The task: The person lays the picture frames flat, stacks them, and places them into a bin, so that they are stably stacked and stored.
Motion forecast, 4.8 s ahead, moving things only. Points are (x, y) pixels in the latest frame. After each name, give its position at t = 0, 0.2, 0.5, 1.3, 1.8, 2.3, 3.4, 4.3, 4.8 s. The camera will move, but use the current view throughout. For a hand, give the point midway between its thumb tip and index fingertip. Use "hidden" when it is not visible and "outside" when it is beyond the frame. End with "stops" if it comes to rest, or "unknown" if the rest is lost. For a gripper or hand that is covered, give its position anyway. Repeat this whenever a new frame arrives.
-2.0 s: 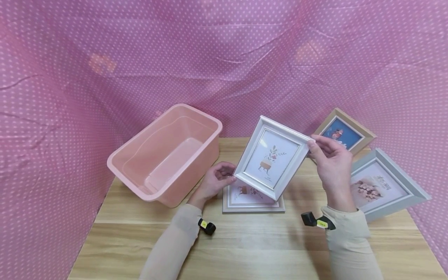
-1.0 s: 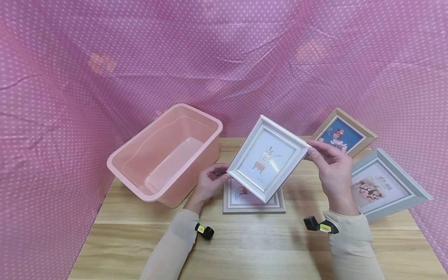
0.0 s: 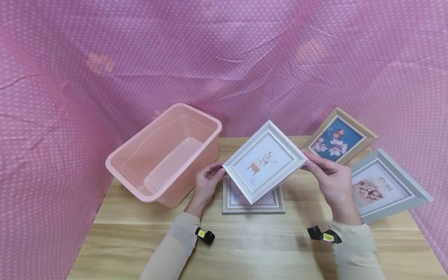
white picture frame with deer print: (262, 163) (262, 164) (261, 165) (258, 169) (256, 170) (254, 173) (252, 179) (251, 184) (251, 186)
right hand: (302, 158) (301, 161) (301, 165) (298, 176) (295, 181) (290, 185) (285, 196) (282, 203) (281, 204)

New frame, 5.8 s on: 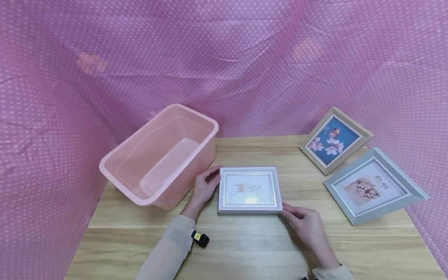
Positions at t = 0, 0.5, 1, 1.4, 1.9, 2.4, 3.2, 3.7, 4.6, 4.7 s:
left hand: (218, 171) (215, 169) (214, 169) (214, 169) (218, 166) (223, 166) (236, 166) (249, 168) (264, 170) (267, 170)
right hand: (278, 208) (279, 205) (286, 200) (290, 197) (301, 193) (313, 189) (332, 188) (350, 192) (369, 193) (374, 194)

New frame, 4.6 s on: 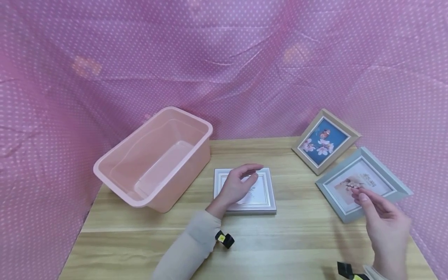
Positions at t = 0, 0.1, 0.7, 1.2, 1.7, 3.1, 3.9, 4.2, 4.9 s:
gray-green picture frame with flower print: (358, 186) (358, 186) (358, 186) (358, 186) (358, 186) (358, 186) (363, 189) (361, 190) (346, 183)
left hand: (257, 170) (260, 170) (276, 171) (288, 174) (295, 177) stops
right hand: (357, 191) (361, 191) (383, 196) (397, 201) (405, 202) (386, 198) (397, 199) (398, 198) (385, 184)

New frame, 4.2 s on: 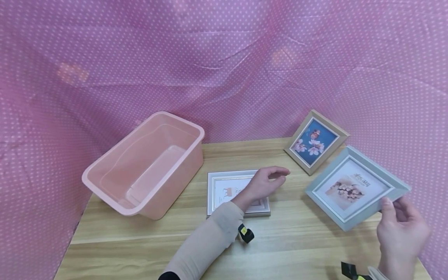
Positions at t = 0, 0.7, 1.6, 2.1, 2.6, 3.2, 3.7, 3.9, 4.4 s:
gray-green picture frame with flower print: (351, 188) (337, 182) (321, 180) (312, 176) (302, 176) (294, 175) stops
left hand: (284, 175) (285, 175) (280, 173) (274, 172) (268, 170) (262, 170) (259, 172) (258, 175) (255, 186)
right hand: (387, 195) (373, 182) (356, 175) (344, 171) (332, 169) (324, 166) stops

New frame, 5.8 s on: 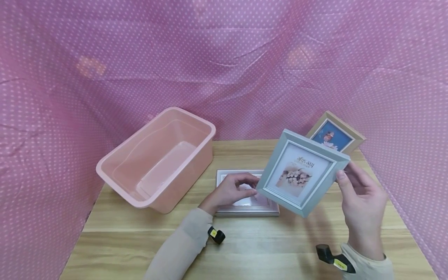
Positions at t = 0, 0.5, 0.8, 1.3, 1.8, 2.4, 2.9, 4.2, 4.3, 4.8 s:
gray-green picture frame with flower print: (299, 173) (294, 173) (290, 173) (290, 174) (283, 173) (275, 174) (269, 173) (262, 174) (261, 174) (258, 174)
left hand: (256, 187) (249, 185) (246, 185) (244, 185) (236, 181) (229, 178) (222, 173) (218, 167) stops
right hand: (337, 165) (336, 166) (333, 168) (334, 169) (326, 170) (319, 174) (312, 178) (301, 187) (300, 187) (296, 189)

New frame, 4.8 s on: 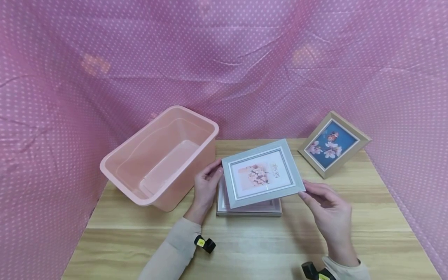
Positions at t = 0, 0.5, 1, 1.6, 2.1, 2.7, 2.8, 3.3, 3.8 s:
gray-green picture frame with flower print: (260, 174) (257, 175) (256, 176) (252, 178) (250, 180) (249, 184) stops
right hand: (299, 190) (294, 193) (292, 196) (286, 201) (281, 203) (278, 205) (278, 205) (276, 206) (275, 206)

